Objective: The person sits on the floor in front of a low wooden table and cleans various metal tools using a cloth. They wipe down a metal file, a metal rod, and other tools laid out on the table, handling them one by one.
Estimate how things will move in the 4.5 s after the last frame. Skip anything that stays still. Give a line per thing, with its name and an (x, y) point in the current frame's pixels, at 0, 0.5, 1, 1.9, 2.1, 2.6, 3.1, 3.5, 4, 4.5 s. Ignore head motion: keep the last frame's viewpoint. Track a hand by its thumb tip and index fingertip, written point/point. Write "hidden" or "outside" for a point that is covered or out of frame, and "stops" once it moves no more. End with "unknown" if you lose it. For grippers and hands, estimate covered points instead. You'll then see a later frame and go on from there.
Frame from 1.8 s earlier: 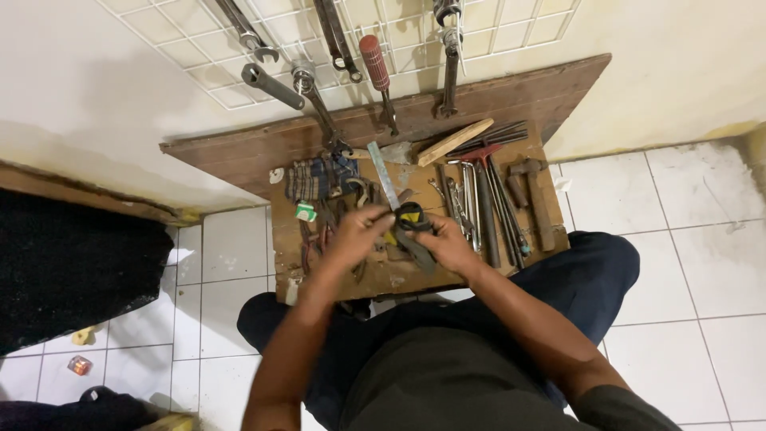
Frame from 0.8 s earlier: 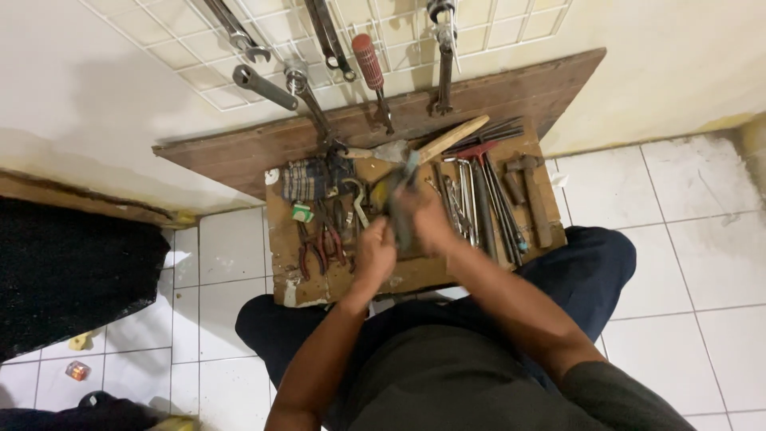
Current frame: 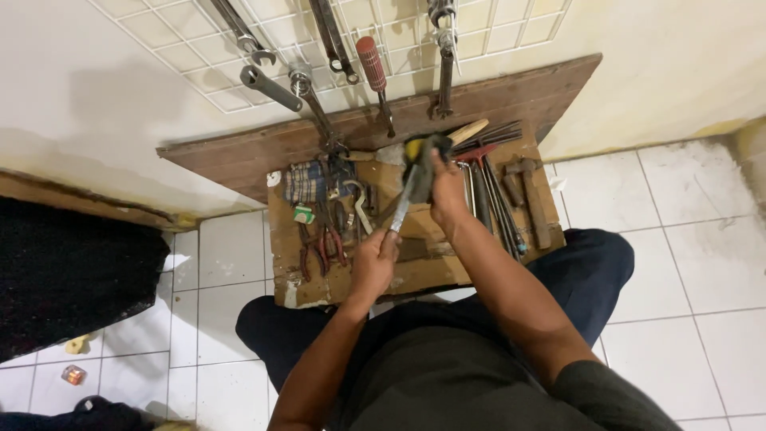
dark grey and yellow cloth: (424, 165) (419, 173) (403, 203) (428, 234) (427, 233) (437, 225) (444, 226) stops
bluish silver flat metal file: (405, 201) (406, 216) (392, 210) (374, 202) (373, 198) (377, 194) (377, 194) (377, 194) (379, 207) (366, 214)
rusty brown flat metal file: (388, 210) (388, 210) (388, 210) (388, 210) (388, 210) (388, 210) (389, 195) (382, 190) (356, 205) (366, 254)
brown piece of sandpaper: (412, 249) (412, 249) (412, 249) (412, 249) (412, 249) (412, 249) (402, 247) (400, 252) (434, 223) (398, 229)
left hand: (392, 233)/(400, 244) (395, 237)/(403, 249) (389, 231)/(392, 238) (376, 225)/(370, 226) (371, 226)/(363, 225) (386, 224)/(382, 225) (386, 214)/(384, 213) (381, 214)/(376, 209) (359, 229)/(363, 232) (385, 264)/(390, 259)
right hand: (429, 152)/(424, 159) (425, 152)/(419, 161) (407, 189)/(410, 180) (436, 246)/(444, 230) (437, 249)/(444, 230) (445, 244)/(453, 218) (405, 263)/(400, 254) (407, 259)/(405, 252) (433, 228)/(433, 220) (408, 245)/(381, 241)

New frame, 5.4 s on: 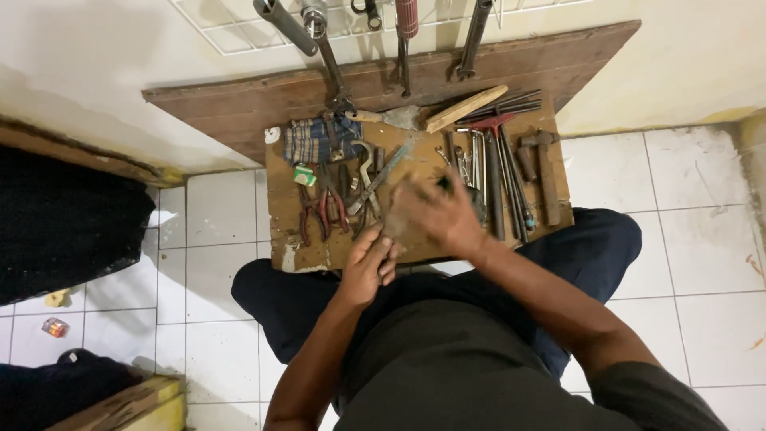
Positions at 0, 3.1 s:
left hand: (385, 239)/(394, 227) (352, 218)/(384, 248)
right hand: (411, 215)/(388, 204) (396, 216)/(382, 199)

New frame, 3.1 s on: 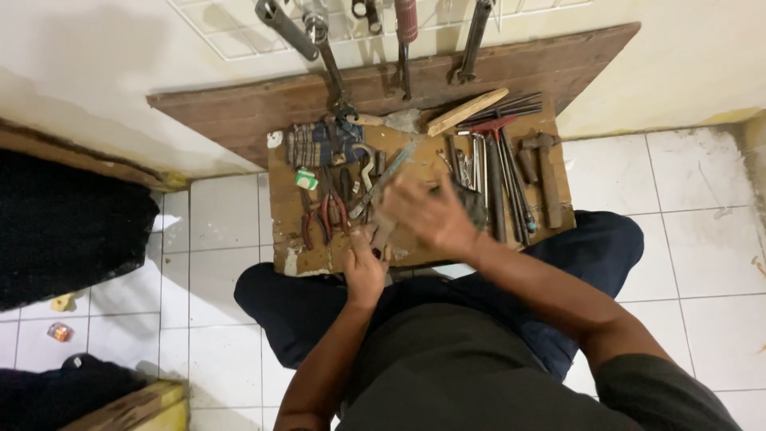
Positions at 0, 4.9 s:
rusty brown flat metal file: (383, 227) (379, 207)
brown piece of sandpaper: (396, 199) (394, 181)
left hand: (353, 221)/(385, 251) (355, 196)/(375, 206)
right hand: (396, 219)/(383, 202) (401, 198)/(378, 187)

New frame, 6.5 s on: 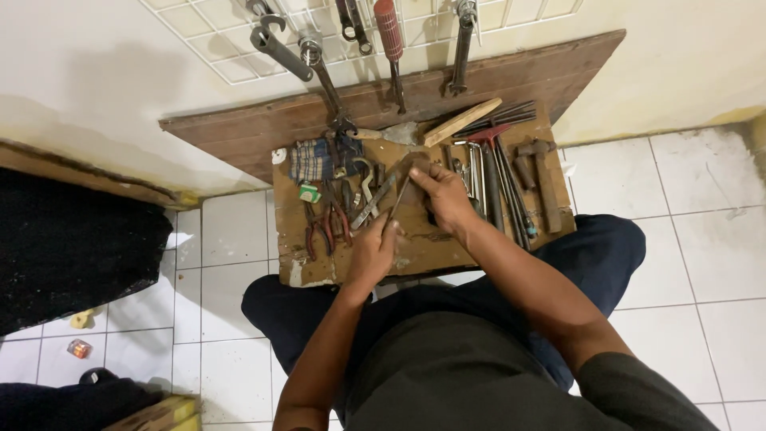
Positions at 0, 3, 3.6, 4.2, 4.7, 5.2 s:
rusty brown flat metal file: (399, 199) (375, 221) (382, 211) (379, 215) (379, 218) (375, 226)
brown piece of sandpaper: (414, 166) (386, 205) (396, 188) (393, 188) (394, 192) (385, 211)
left hand: (392, 223)/(396, 212) (370, 221)/(375, 215) (369, 221)/(378, 218) (368, 227)/(377, 217) (374, 225)/(380, 232) (368, 231)/(374, 221)
right hand: (409, 166)/(413, 175) (394, 216)/(367, 202) (401, 200)/(381, 185) (403, 192)/(379, 188) (395, 216)/(371, 198) (385, 230)/(366, 210)

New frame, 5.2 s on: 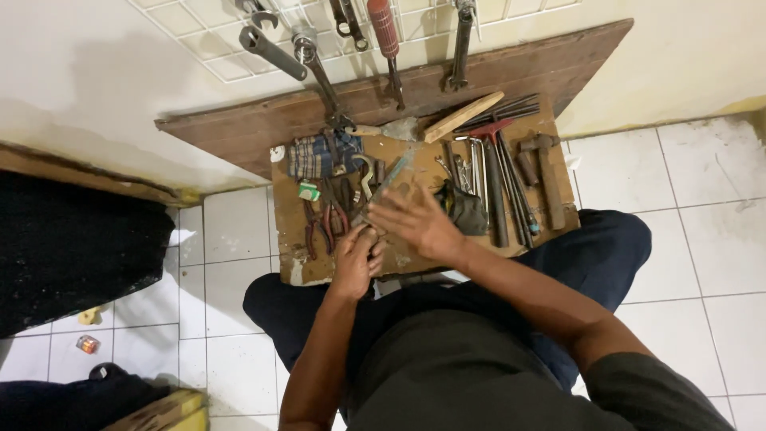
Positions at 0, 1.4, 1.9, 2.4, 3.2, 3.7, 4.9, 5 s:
dark grey and yellow cloth: (464, 208) (464, 208) (451, 196) (415, 196) (464, 158) (399, 239) (400, 231) (406, 222)
rusty brown flat metal file: (378, 224) (346, 202) (383, 191) (402, 200) (434, 214) (386, 244) (387, 216) (387, 195)
brown piece of sandpaper: (388, 211) (413, 217) stops
left hand: (371, 230)/(377, 219) (340, 227)/(345, 222) (381, 225)/(380, 214) (407, 225)/(415, 220) (420, 245)/(421, 254) (386, 247)/(371, 262) (395, 190)/(390, 199) (402, 191)/(401, 195)
right hand: (388, 229)/(369, 208) (425, 237)/(414, 206) (458, 201)/(460, 184) (413, 183)/(417, 189) (450, 143)/(455, 152) (413, 261)/(411, 229) (401, 239)/(405, 238) (399, 227)/(405, 235)

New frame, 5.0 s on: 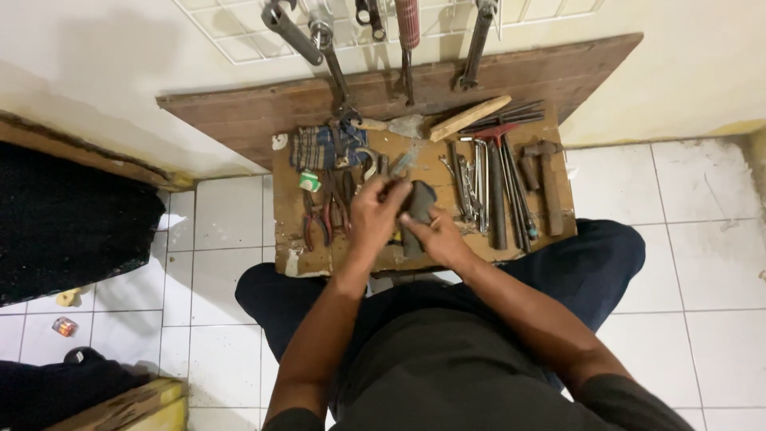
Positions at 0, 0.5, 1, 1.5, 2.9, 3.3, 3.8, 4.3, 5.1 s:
dark grey and yellow cloth: (415, 212) (434, 196) (421, 205) (408, 223) (411, 184) (384, 186) (407, 209) (420, 210) (411, 210)
bluish silver flat metal file: (401, 165) (401, 165) (401, 165) (401, 165) (381, 186) (371, 186) (359, 185) stops
rusty brown flat metal file: (390, 186) (372, 192) (409, 220) (385, 211) (352, 181) hidden hidden hidden hidden
thin dark metal rod: hidden hidden hidden hidden hidden hidden (352, 214) (355, 210) (415, 191)
left hand: (407, 182)/(404, 187) (379, 191)/(390, 199) (409, 230)/(414, 239) (386, 198)/(388, 193) (367, 197)/(361, 191) (369, 203)/(365, 191) (356, 216)/(349, 210) (365, 215)/(358, 212) (390, 210)/(392, 202)
right hand: (400, 219)/(406, 227) (428, 202)/(438, 215) (413, 196)/(417, 217) (400, 234)/(405, 237) (404, 188)/(414, 188) (376, 195)/(382, 195) (417, 214)/(407, 203) (425, 232)/(425, 209) (395, 212)/(406, 230)

